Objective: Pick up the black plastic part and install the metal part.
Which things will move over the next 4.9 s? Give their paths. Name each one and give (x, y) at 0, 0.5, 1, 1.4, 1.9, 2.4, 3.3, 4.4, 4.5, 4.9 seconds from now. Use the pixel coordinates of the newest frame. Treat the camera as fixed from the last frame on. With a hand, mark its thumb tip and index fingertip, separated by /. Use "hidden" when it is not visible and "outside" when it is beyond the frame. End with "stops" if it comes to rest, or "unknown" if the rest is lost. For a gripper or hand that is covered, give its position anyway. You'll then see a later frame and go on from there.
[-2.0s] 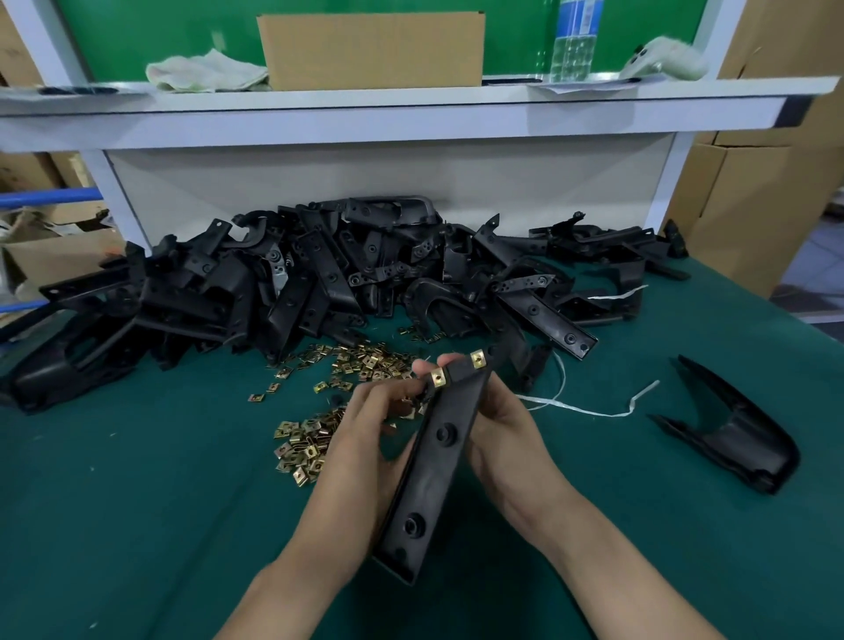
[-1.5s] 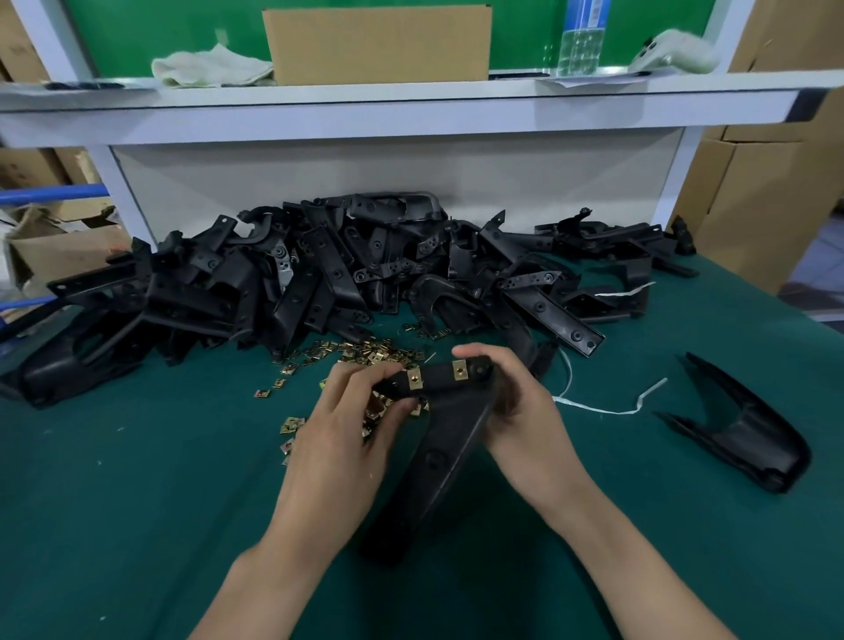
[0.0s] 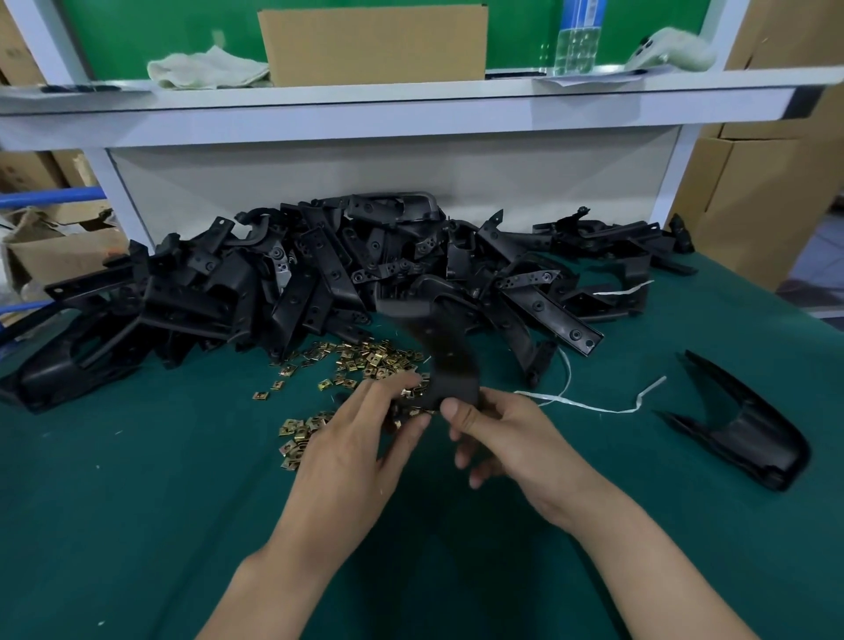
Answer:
black plastic bracket with two brass clips: (442, 359) (388, 412) (391, 396) (403, 371) (403, 363) (403, 363) (403, 361) (442, 418) (443, 417) (454, 455)
left hand: (426, 422)/(419, 380) (406, 425)/(421, 398) (400, 427)/(421, 397) (428, 424)/(425, 389) (411, 422)/(418, 389) (400, 422)/(417, 388) (407, 417)/(417, 386) (411, 375)/(417, 363) (413, 384)/(416, 363) (409, 389)/(426, 382)
right hand: (439, 405)/(433, 412) (447, 384)/(439, 428) (439, 414)/(437, 389) (440, 411)/(439, 378) (434, 421)/(436, 387) (432, 421)/(436, 391) (435, 412)/(436, 382) (458, 370)/(445, 371) (459, 373)/(446, 373) (463, 379)/(451, 385)

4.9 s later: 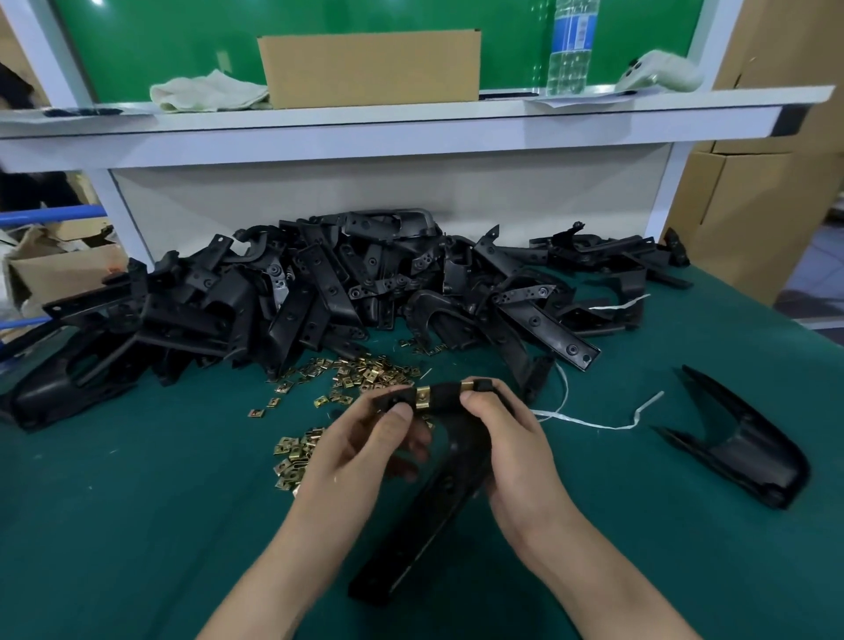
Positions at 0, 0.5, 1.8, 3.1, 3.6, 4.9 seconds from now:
black plastic bracket with two brass clips: (448, 475) (427, 505) (421, 504) (445, 452) (444, 451) hidden
left hand: (403, 408)/(421, 400) (414, 419)/(427, 439) (389, 409)/(434, 419) (448, 529)/(443, 486) (447, 534)/(448, 498) outside
right hand: (457, 397)/(446, 403) (441, 426)/(428, 424) (467, 388)/(434, 412) (475, 530)/(476, 486) (472, 527)/(475, 489) unknown

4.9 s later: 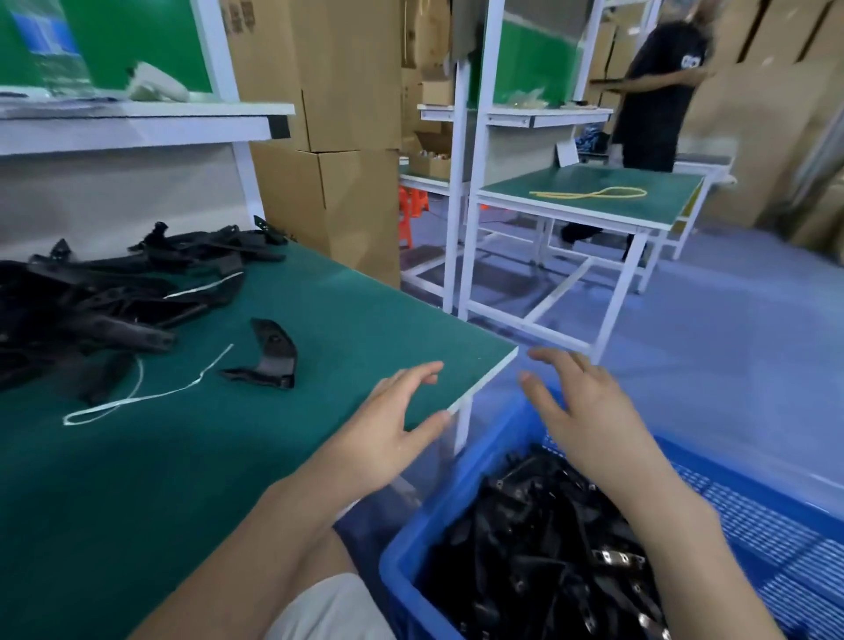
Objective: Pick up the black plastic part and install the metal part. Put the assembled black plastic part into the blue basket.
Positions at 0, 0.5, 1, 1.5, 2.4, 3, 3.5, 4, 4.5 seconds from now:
black plastic bracket: outside outside outside outside outside outside outside outside (3, 488)
left hand: (448, 413)/(443, 362) outside outside outside outside outside outside outside outside
right hand: (525, 377)/(528, 354) (23, 508)/(49, 442) outside outside outside outside outside outside outside

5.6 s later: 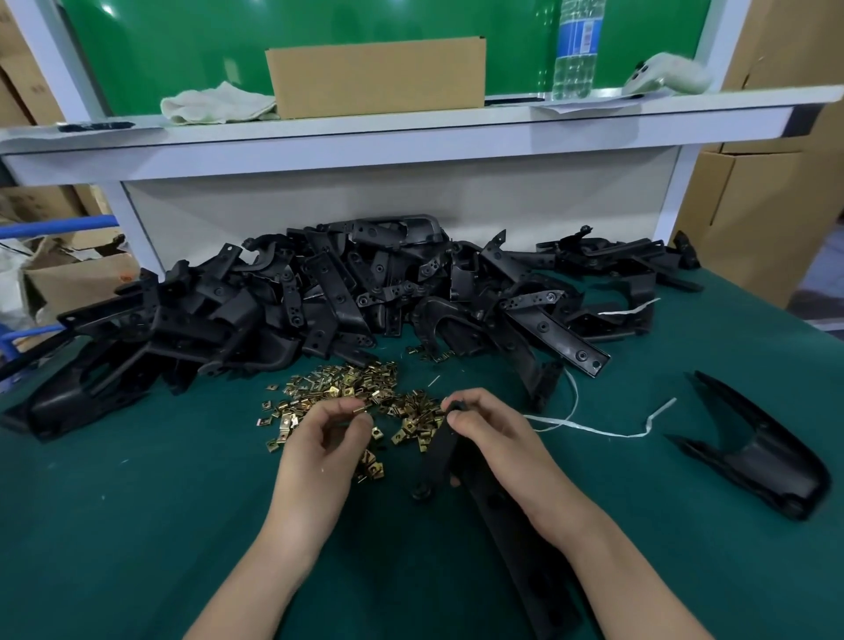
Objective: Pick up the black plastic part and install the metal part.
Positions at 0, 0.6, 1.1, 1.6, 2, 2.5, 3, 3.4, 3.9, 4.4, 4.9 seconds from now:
black plastic bracket: (494, 508) (502, 534) (499, 533) (499, 531) (496, 523) (496, 523) (496, 529) (494, 531) (496, 532) stops
small brass clip: (361, 410) (397, 431) (411, 427) (408, 426) (397, 421) (402, 424) (415, 429) (417, 430) (416, 428) (420, 430) (417, 437)
left hand: (364, 414)/(364, 406) (412, 433)/(406, 430) (401, 430)/(413, 417) (392, 428)/(405, 416) (386, 424)/(394, 406) (394, 427)/(401, 416) (400, 432)/(421, 412) (404, 432)/(418, 415) (408, 438)/(422, 418) (410, 437)/(423, 425) (405, 433)/(418, 444)
right hand: (449, 414)/(432, 409) (421, 428)/(414, 428) (424, 426)/(415, 425) (425, 425)/(417, 424) (449, 401)/(422, 415) (453, 397)/(423, 413) (422, 430)/(412, 420) (423, 425)/(413, 424) (425, 422)/(414, 425) (425, 422)/(414, 432) (423, 424)/(413, 435)

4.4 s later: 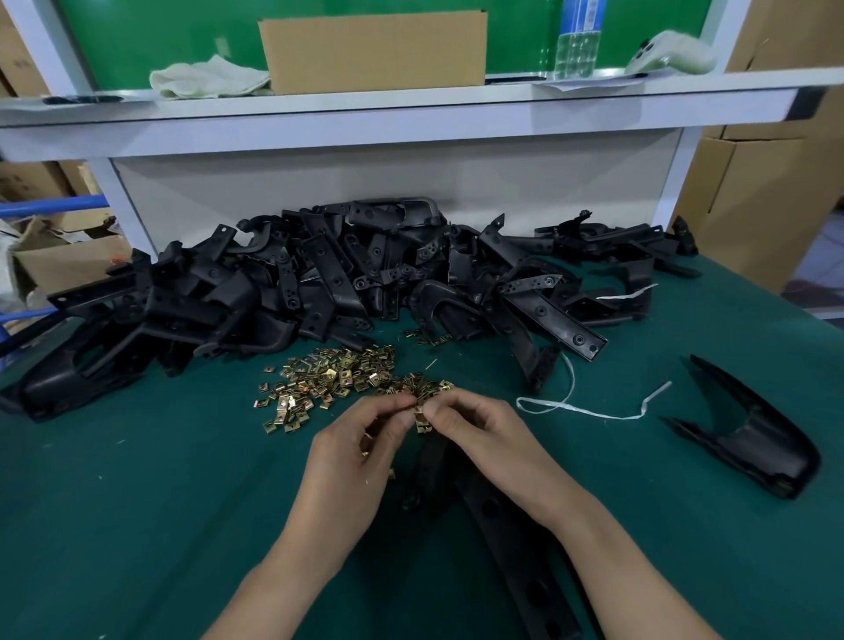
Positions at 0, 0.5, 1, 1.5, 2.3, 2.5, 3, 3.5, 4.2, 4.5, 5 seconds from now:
black plastic bracket: (493, 512) (495, 515) (496, 516) (497, 517) (491, 513) (492, 511) (498, 509) (486, 519) (429, 490) stops
small brass clip: (418, 410) (415, 417) (422, 418) (421, 417) (433, 421) (433, 422) (434, 425) (434, 412) (421, 394) (422, 396) (424, 403)
left hand: (408, 417)/(420, 405) (403, 413)/(416, 424) (422, 428)/(425, 407) (415, 430)/(425, 409) (423, 435)/(434, 420) (425, 435)/(434, 418) (425, 439)/(436, 424) (440, 430)/(438, 390) (420, 425)/(422, 384) (422, 424)/(421, 391) (422, 428)/(423, 398)
right hand: (422, 402)/(412, 412) (421, 404)/(411, 416) (425, 407)/(417, 418) (425, 410)/(414, 420) (455, 401)/(426, 408) (453, 402)/(428, 409) (450, 398)/(426, 410) (442, 387)/(418, 386) (435, 426)/(406, 382) (436, 424)/(410, 386) (439, 436)/(409, 396)

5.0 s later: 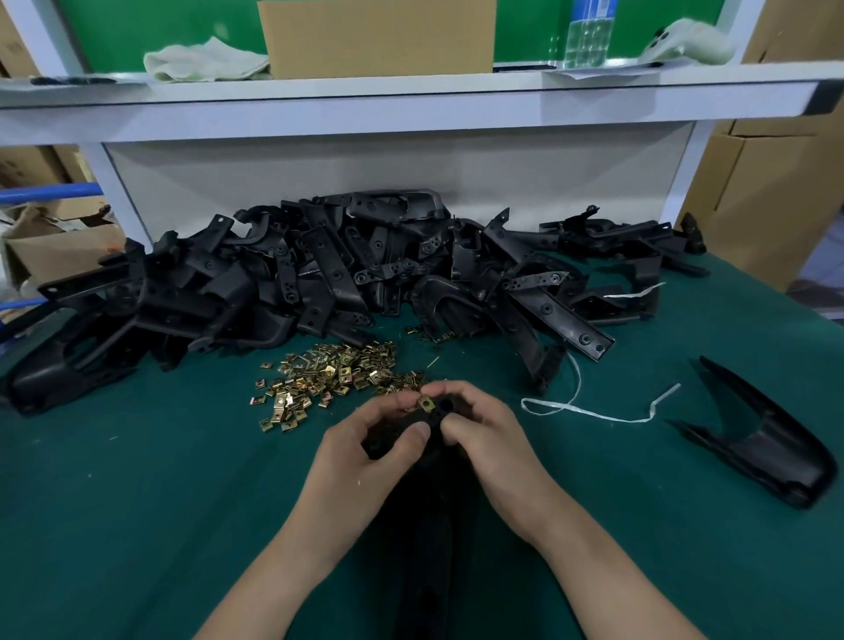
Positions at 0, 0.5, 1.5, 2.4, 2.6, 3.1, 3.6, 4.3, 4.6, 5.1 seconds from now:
black plastic bracket: (433, 501) (433, 502) (433, 509) (432, 510) (432, 511) (434, 511) (416, 494) (419, 498) (418, 487) (393, 438)
left hand: (424, 430)/(426, 399) (425, 425)/(428, 396) (424, 428)/(426, 406) (423, 429)/(428, 404) (425, 430)/(429, 405) (430, 437)/(430, 407) (426, 432)/(431, 388) (431, 433)/(444, 388) (422, 426)/(402, 395) (395, 410)/(366, 357)
right hand: (442, 439)/(411, 397) (443, 436)/(414, 395) (442, 432)/(413, 399) (444, 429)/(415, 402) (444, 427)/(416, 403) (440, 428)/(415, 407) (448, 416)/(430, 380) (452, 415)/(439, 386) (440, 418)/(439, 378) (411, 408)/(417, 375)

